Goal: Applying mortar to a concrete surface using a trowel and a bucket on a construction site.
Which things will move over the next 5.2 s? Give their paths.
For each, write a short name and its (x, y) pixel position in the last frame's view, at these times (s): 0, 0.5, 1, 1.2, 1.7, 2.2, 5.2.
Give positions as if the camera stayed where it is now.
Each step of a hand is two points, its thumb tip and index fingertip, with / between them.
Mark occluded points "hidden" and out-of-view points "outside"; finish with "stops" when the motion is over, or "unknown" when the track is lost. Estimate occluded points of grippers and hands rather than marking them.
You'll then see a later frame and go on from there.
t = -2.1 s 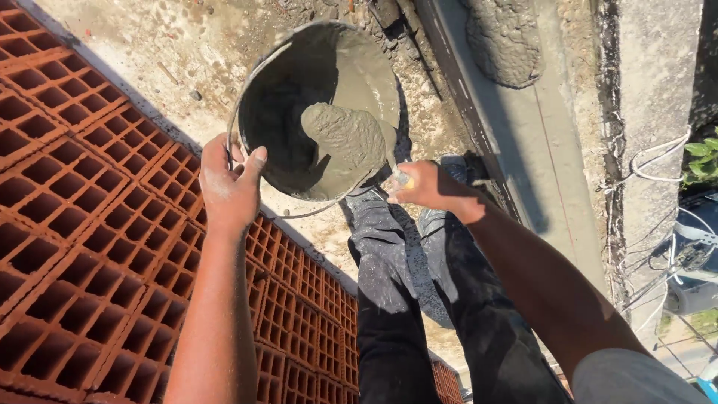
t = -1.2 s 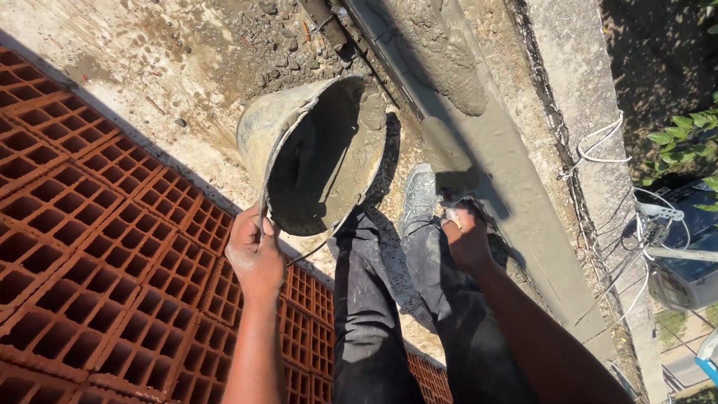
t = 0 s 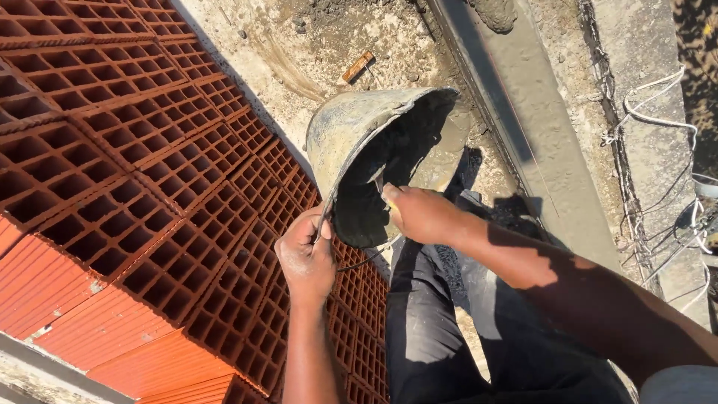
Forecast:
worn mortar-stained bucket: (384, 163) (363, 186) (344, 192) (343, 183) (361, 163) (359, 167) hidden
trowel with yellow handle: (381, 183) (384, 181) (402, 151) (423, 173) (386, 208) (500, 103) hidden
left hand: (325, 216)/(330, 239) (307, 231)/(310, 251) (308, 234)/(318, 246) (313, 240)/(324, 262) (289, 228)/(303, 233) (323, 216)/(332, 221) outside
right hand: (399, 210)/(396, 185) (411, 209)/(407, 194) (423, 173)/(425, 156) (423, 189)/(444, 184) (410, 237)/(405, 219) (480, 133)/(488, 122) unknown

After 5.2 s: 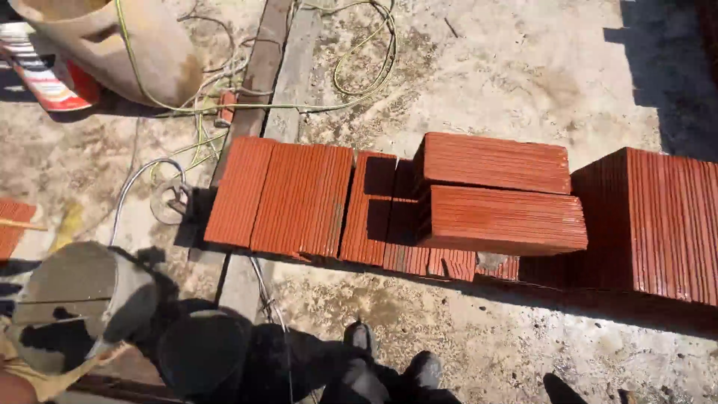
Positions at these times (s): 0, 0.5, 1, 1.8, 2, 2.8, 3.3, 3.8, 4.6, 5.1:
mortar bucket with wrapped wire handle: (203, 351) (205, 352) (242, 346) (524, 350) (586, 376) (620, 397) (618, 400) (602, 400) stops
trowel with yellow handle: hidden hidden hidden outside outside (540, 401) outside (560, 396) outside outside
left hand: (35, 367)/(32, 355) (190, 381)/(188, 381) (229, 368)/(225, 383) (507, 354)/(484, 342) (566, 382)/(553, 372) (600, 361)/(592, 357) (600, 362)/(595, 364) (597, 360)/(591, 354) (626, 378)/(608, 360) (628, 379)/(611, 360)

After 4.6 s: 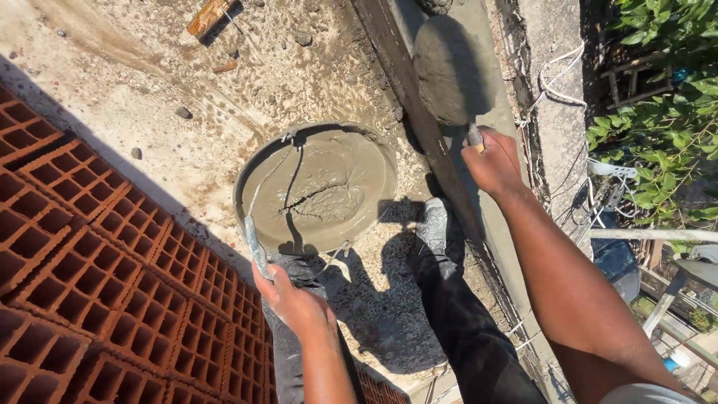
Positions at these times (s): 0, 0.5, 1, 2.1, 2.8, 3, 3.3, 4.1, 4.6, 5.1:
mortar bucket with wrapped wire handle: (316, 189) (313, 189) (301, 195) (328, 188) (296, 192) (296, 193) (320, 187) (381, 227) (376, 237) (391, 235)
trowel with yellow handle: (460, 95) (481, 99) (345, 203) (492, 116) (352, 200) (357, 214) (367, 220) (504, 183) (390, 226) (392, 260)
left hand: (268, 264)/(251, 261) (267, 265)/(249, 264) (257, 279)/(245, 255) (286, 278)/(261, 252) (264, 278)/(259, 247) (258, 287)/(250, 251) (273, 290)/(249, 255) (405, 284)/(406, 309) (364, 288)/(374, 304) (327, 300)/(313, 283)
right hand: (468, 149)/(471, 151) (447, 148)/(455, 150) (365, 220)/(375, 216) (473, 156)/(477, 152) (371, 222)/(378, 210) (375, 236)/(377, 230) (398, 246)/(394, 231) (477, 225)/(483, 225) (405, 251)/(408, 246) (420, 284)/(420, 268)

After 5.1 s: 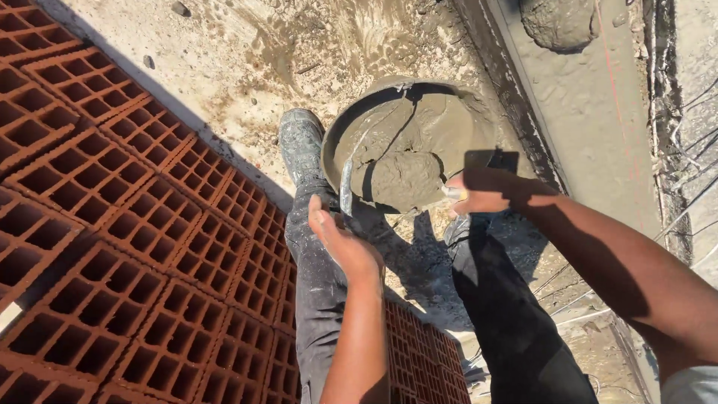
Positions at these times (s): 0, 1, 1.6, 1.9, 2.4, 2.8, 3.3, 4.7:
mortar bucket with wrapped wire handle: (406, 146) (415, 146) (411, 145) (430, 144) (445, 149) (438, 151) (423, 140) (434, 148)
trowel with yellow handle: (424, 187) (544, 183) (434, 178) (424, 194) (595, 149) (604, 150) (439, 140) (605, 207)
left hand: (318, 215)/(313, 198) (335, 205)/(329, 191) (342, 211)/(342, 189) (345, 214)/(339, 181) (366, 209)/(355, 180) (362, 209)/(353, 181) (348, 208)/(351, 186) (362, 212)/(360, 198)
right hand: (455, 216)/(459, 199) (532, 206)/(538, 208) (450, 204)/(454, 193) (463, 216)/(456, 202) (570, 203)/(580, 207) (573, 198)/(582, 204) (444, 174)/(450, 176) (582, 228)/(589, 223)

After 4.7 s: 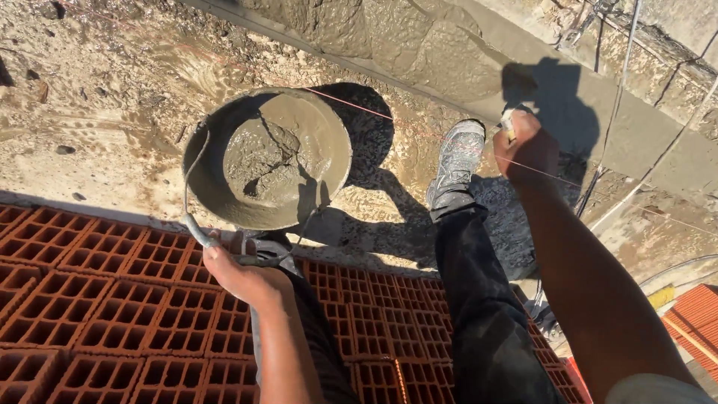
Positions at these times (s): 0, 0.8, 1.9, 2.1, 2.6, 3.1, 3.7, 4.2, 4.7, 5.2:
mortar bucket with wrapped wire handle: (268, 159) (400, 218) (417, 227) (411, 224) (423, 219) (431, 213) (429, 216) (425, 220) (433, 211) (434, 214)
trowel with yellow handle: (514, 101) (454, 208) (450, 182) (439, 171) (450, 215) (530, 125) (541, 138) (442, 179) (449, 216) (575, 108)
left hand: (215, 255)/(220, 240) (408, 252)/(423, 283) (416, 287)/(388, 274) (421, 290)/(389, 277) (409, 313)/(386, 284) (425, 305)/(393, 284) (435, 283)/(396, 285) (431, 293)/(393, 284) stops
right hand: (501, 135)/(509, 126) (458, 222)/(453, 226) (479, 221)/(474, 202) (458, 190)/(467, 185) (471, 222)/(472, 211) (549, 161)/(558, 162) (545, 184)/(549, 179) (454, 193)/(463, 189) (489, 219)/(483, 212) (582, 158)/(589, 154)

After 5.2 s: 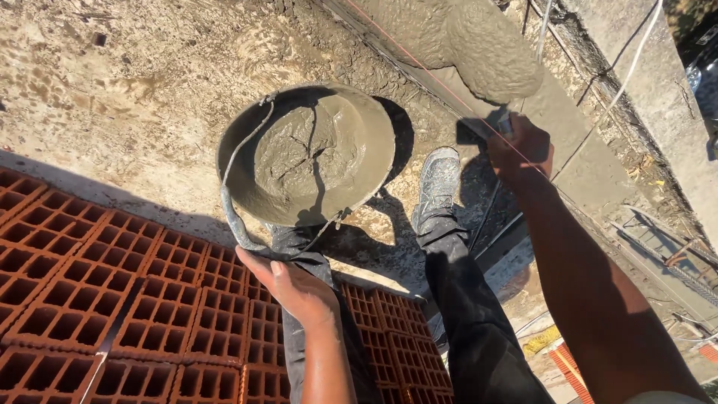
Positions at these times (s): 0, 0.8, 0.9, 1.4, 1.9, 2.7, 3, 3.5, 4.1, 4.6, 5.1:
mortar bucket with wrapped wire handle: (306, 155) (288, 162) (283, 156) (291, 152) (308, 148) (297, 148) (277, 155) (262, 157) (268, 155) (298, 144) (295, 142)
trowel with yellow handle: (497, 79) (348, 114) (331, 119) (334, 179) (467, 145) (427, 161) (345, 115) (327, 174) (347, 160) (352, 181) (556, 154)
left hand: (277, 258)/(238, 244) (261, 266)/(234, 243) (259, 266)/(232, 241) (268, 266)/(230, 242) (277, 273)/(238, 251) (279, 259)/(233, 243) (249, 265)/(227, 238) (234, 264)/(222, 231) (240, 272)/(218, 239) (245, 282)/(223, 254) (247, 253)/(212, 253)
right hand: (497, 139)/(505, 136) (363, 145)/(371, 142) (353, 148)/(361, 148) (365, 194)/(368, 185) (497, 192)/(493, 164) (430, 224)/(437, 197) (339, 157)/(346, 149) (344, 184)/(356, 165) (361, 176)/(374, 167) (404, 204)/(394, 183) (543, 183)/(545, 173)

